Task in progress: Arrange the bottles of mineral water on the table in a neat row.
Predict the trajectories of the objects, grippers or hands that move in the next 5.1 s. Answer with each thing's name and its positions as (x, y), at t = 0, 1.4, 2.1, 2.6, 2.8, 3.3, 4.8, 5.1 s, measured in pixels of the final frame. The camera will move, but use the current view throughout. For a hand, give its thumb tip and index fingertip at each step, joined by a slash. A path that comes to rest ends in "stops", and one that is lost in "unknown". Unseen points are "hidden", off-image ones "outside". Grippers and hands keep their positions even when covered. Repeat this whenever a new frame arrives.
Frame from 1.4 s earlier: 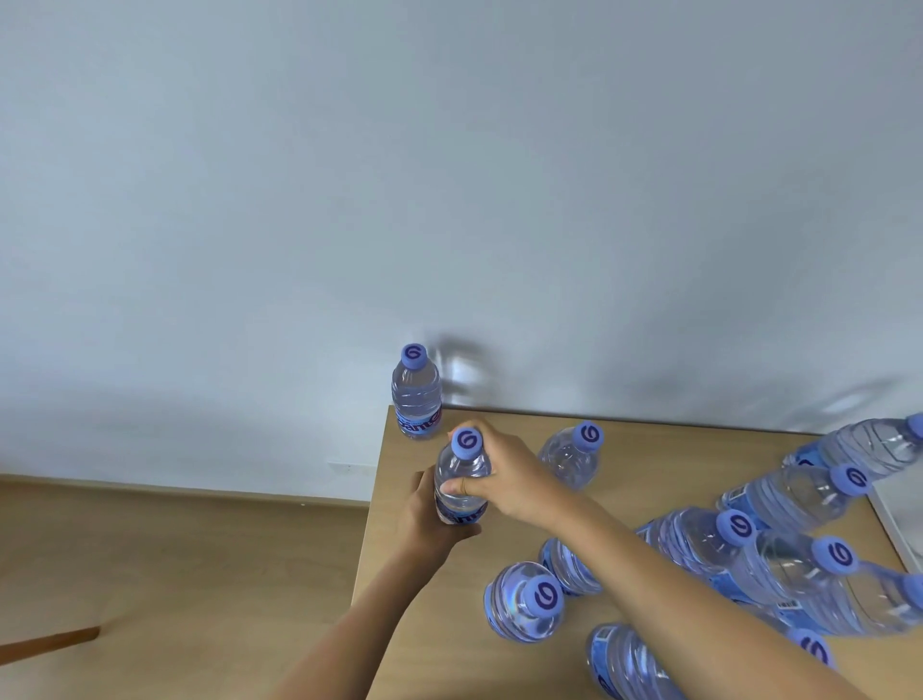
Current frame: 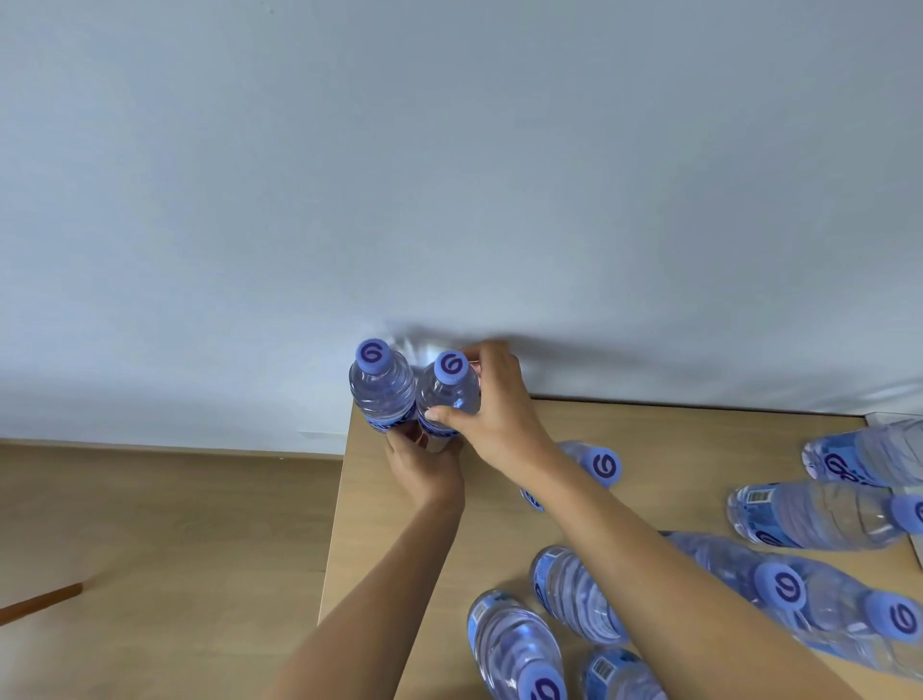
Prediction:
clear water bottle with blue cap and label: (574, 471) (563, 477) (543, 427) (567, 451) (574, 449) (571, 429) (615, 419) (614, 404)
left hand: (454, 436)/(417, 419) (503, 498)/(494, 473) (582, 525)/(544, 446) (616, 595)/(618, 516) (629, 602)/(629, 520) (633, 622)/(596, 501) (651, 671)/(645, 538) (664, 625)/(636, 519)
right hand: (428, 412)/(456, 367) (540, 498)/(559, 451) (528, 395)/(555, 417) (562, 377)/(525, 359) (564, 355)/(550, 363) (588, 319)/(566, 338) (715, 258)/(635, 263) (690, 243)/(669, 275)

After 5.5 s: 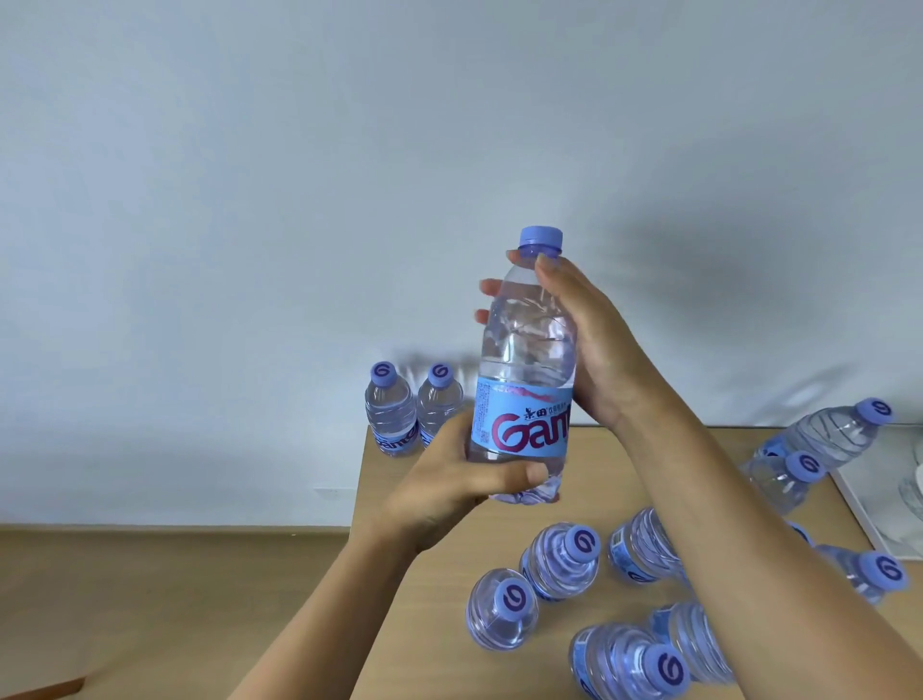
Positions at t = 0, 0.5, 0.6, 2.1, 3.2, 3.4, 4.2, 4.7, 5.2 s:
clear water bottle with blue cap and label: (526, 368) (526, 367) (524, 370) (485, 431) (490, 391) (489, 391) (492, 425) stops
clear water bottle with blue cap and label: (561, 560) (561, 560) (561, 560) (561, 560) (561, 560) (561, 560) (560, 550) (565, 442) (540, 418)
left hand: (546, 473)/(546, 428) (558, 473)/(539, 426) (556, 475)/(537, 429) (503, 494)/(468, 459) (504, 450)/(470, 451) (500, 457)/(469, 453) (494, 491)/(480, 477) (593, 548)/(541, 437) (571, 520)/(545, 448)
right hand: (531, 265)/(508, 264) (522, 270)/(517, 284) (521, 276)/(515, 284) (477, 460)/(480, 411) (483, 413)/(499, 378) (485, 413)/(516, 372) (544, 561)/(540, 521) (571, 372)/(570, 406) (550, 336)/(523, 345)

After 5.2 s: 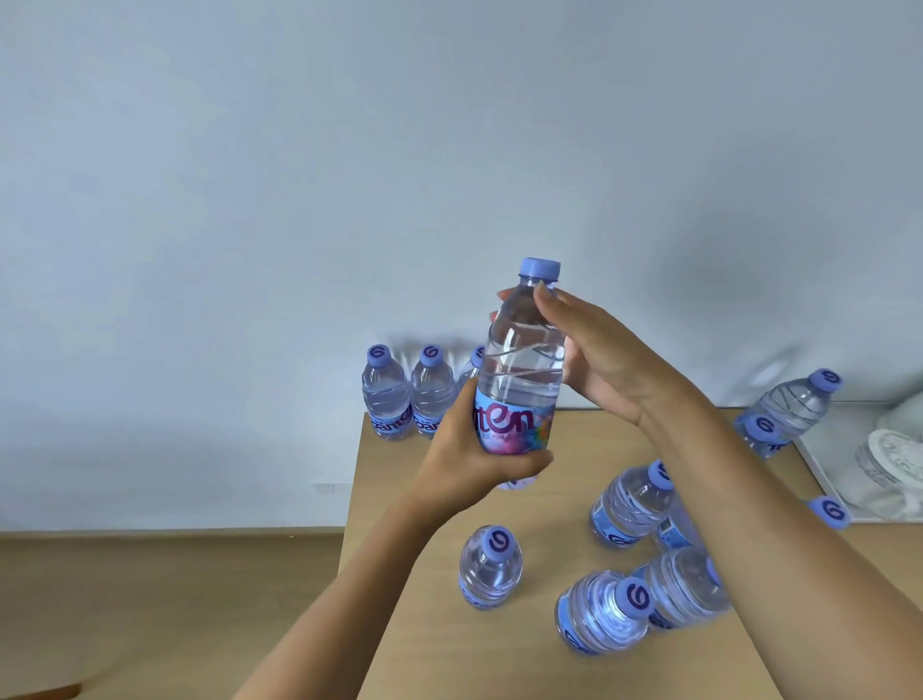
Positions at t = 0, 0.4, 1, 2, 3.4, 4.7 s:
clear water bottle with blue cap and label: (519, 378) (532, 365) (542, 356) (531, 345) (541, 358) (438, 455)
left hand: (546, 460)/(522, 400) (553, 450)/(538, 390) (558, 446)/(565, 397) (564, 432)/(554, 386) (563, 449)/(552, 405) (454, 508)/(433, 461)
right hand: (520, 292)/(500, 307) (516, 273)/(512, 283) (541, 249)/(509, 271) (508, 245)/(507, 270) (530, 253)/(523, 271) (428, 457)/(429, 424)

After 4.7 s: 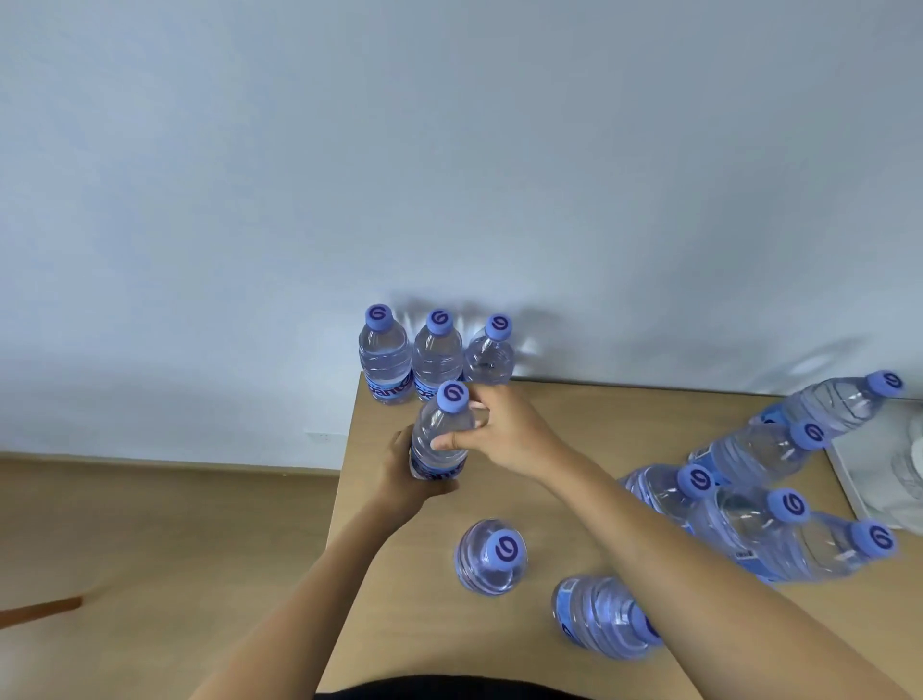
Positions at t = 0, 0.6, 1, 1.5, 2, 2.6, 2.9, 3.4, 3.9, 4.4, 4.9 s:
clear water bottle with blue cap and label: (440, 434) (391, 416) (384, 401) stops
clear water bottle with blue cap and label: (490, 556) (490, 556) (490, 556) (490, 556) (490, 556) (485, 538) (487, 479) (525, 459) (520, 416) (533, 394) (534, 402)
left hand: (454, 490)/(433, 436) (411, 461)/(393, 416) (404, 447)/(387, 403) (395, 454)/(366, 416) (426, 532)/(422, 476) (495, 607)/(478, 516) (512, 544)/(478, 468) (536, 562)/(538, 481) (532, 532)/(520, 448) (545, 527)/(544, 452) (540, 539)/(576, 463)
right hand: (430, 443)/(433, 403) (373, 427)/(377, 387) (363, 411)/(373, 365) (378, 419)/(405, 369) (471, 479)/(463, 474) (449, 506)/(466, 505) (444, 421)/(466, 447) (488, 336)/(473, 369) (517, 253)/(518, 319) (524, 247)/(526, 287) (530, 275)/(529, 277)

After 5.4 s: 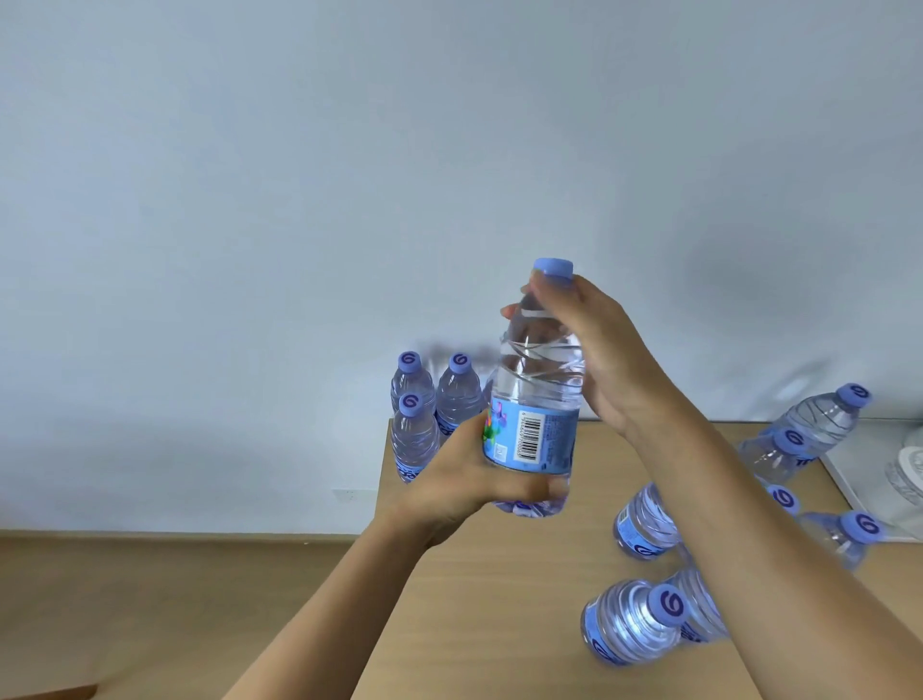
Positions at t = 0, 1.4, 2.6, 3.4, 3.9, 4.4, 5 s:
clear water bottle with blue cap and label: (537, 391) (530, 374) (510, 446) (486, 505) (473, 466) (463, 436) (465, 435)
left hand: (565, 487)/(553, 466) (562, 464)/(552, 419) (535, 527)/(517, 486) (498, 550)/(477, 500) (490, 509)/(462, 472) (474, 478)/(448, 472) (475, 484)/(446, 469)
right hand: (523, 281)/(522, 302) (520, 275)/(518, 298) (510, 407)/(500, 398) (487, 508)/(478, 468) (473, 468)/(465, 432) (461, 438)/(460, 405) (465, 446)/(468, 402)

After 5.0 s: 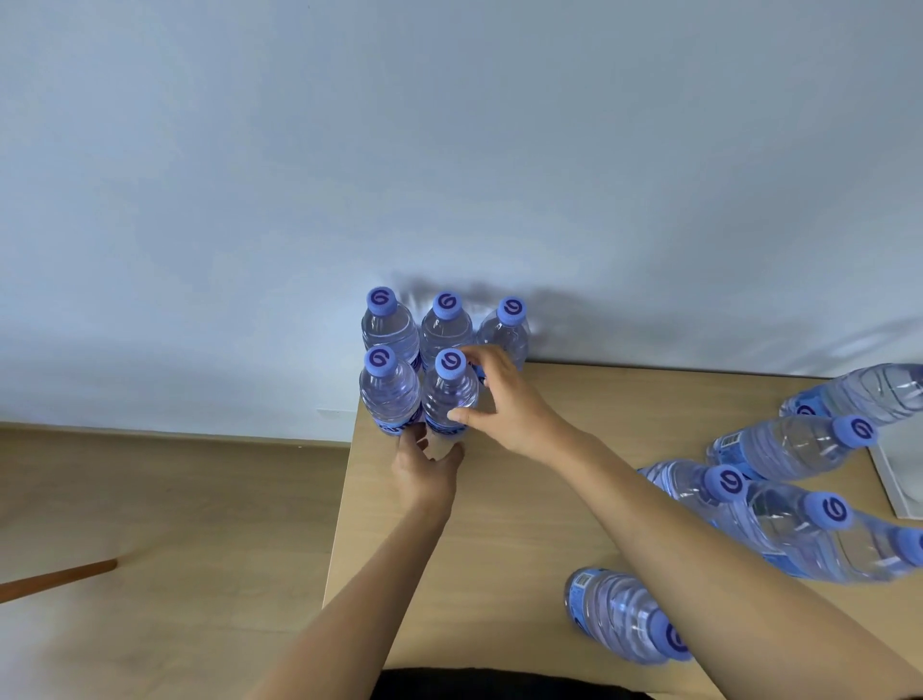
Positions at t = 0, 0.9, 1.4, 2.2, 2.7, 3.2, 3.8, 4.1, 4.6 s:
clear water bottle with blue cap and label: (450, 394) (466, 418) stops
clear water bottle with blue cap and label: (625, 616) (625, 616) (618, 610) (654, 525) (738, 546) (730, 509) (746, 501) (772, 523) (765, 513)
left hand: (461, 443)/(429, 423) (568, 580)/(564, 535) (572, 640)/(564, 594) (693, 634)/(663, 552) outside/(835, 614) (781, 691)/(765, 583) (834, 695)/(774, 568) outside/(818, 600) outside/(791, 581)
right hand: (448, 410)/(455, 355) (642, 605)/(619, 562) (601, 621)/(611, 587) (674, 451)/(659, 469) (754, 409)/(719, 434) (783, 351)/(762, 392) (790, 346)/(781, 381) (902, 369)/(774, 353) (897, 353)/(809, 395)

